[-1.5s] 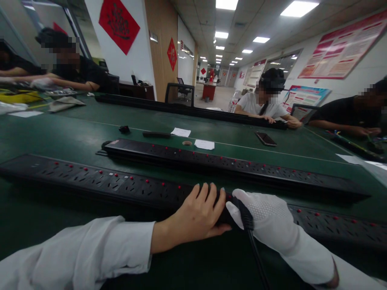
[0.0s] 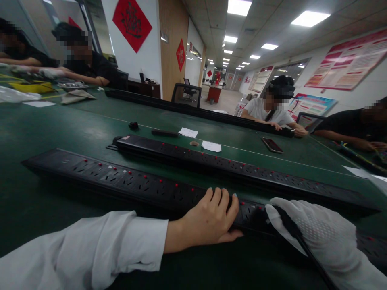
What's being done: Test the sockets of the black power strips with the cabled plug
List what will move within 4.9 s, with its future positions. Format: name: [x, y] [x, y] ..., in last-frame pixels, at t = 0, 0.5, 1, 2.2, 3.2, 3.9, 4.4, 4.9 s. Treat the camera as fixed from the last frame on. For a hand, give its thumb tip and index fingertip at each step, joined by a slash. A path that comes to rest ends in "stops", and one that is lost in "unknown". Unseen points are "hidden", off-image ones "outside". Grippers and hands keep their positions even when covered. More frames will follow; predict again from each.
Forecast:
black plug with cable: [277, 216] [281, 217] [275, 223] [253, 215] [252, 217] [257, 216] [258, 218] [255, 219]
right hand: [271, 210]/[277, 200] [273, 210]/[275, 199] [291, 238]/[278, 216] [260, 206]/[249, 193] [258, 213]/[254, 206] [262, 222]/[251, 206] [257, 230]/[256, 226] [259, 236]/[261, 242]

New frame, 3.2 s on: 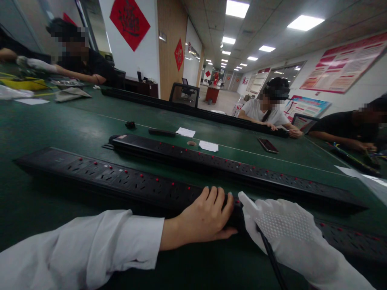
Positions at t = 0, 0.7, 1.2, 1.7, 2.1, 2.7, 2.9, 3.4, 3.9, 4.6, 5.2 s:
right hand: [251, 209]/[248, 203] [255, 218]/[245, 204] [250, 227]/[250, 223] [252, 231]/[254, 238] [251, 218]/[241, 202] [247, 220]/[246, 218] [246, 223]/[240, 215] [248, 225]/[240, 212] [245, 219]/[239, 205] [240, 214]/[238, 198] [240, 213]/[238, 198]

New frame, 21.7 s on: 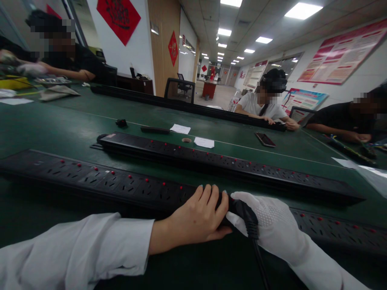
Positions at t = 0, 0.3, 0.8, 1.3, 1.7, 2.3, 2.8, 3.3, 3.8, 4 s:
black plug with cable: [245, 211] [245, 211] [244, 211] [260, 216] [286, 221] [250, 206] [245, 212] stops
long black power strip: [196, 201] [196, 202] [196, 200] [201, 205] stops
left hand: [231, 230]/[226, 194] [230, 230]/[226, 194] [230, 229]/[227, 193] [231, 234]/[234, 201] [230, 233]/[233, 201] stops
right hand: [232, 213]/[234, 196] [230, 212]/[236, 202] [232, 207]/[241, 208] [257, 212]/[261, 208] [274, 209]/[271, 200] [236, 197]/[239, 197] [234, 205]/[240, 203] [236, 209]/[238, 201] stops

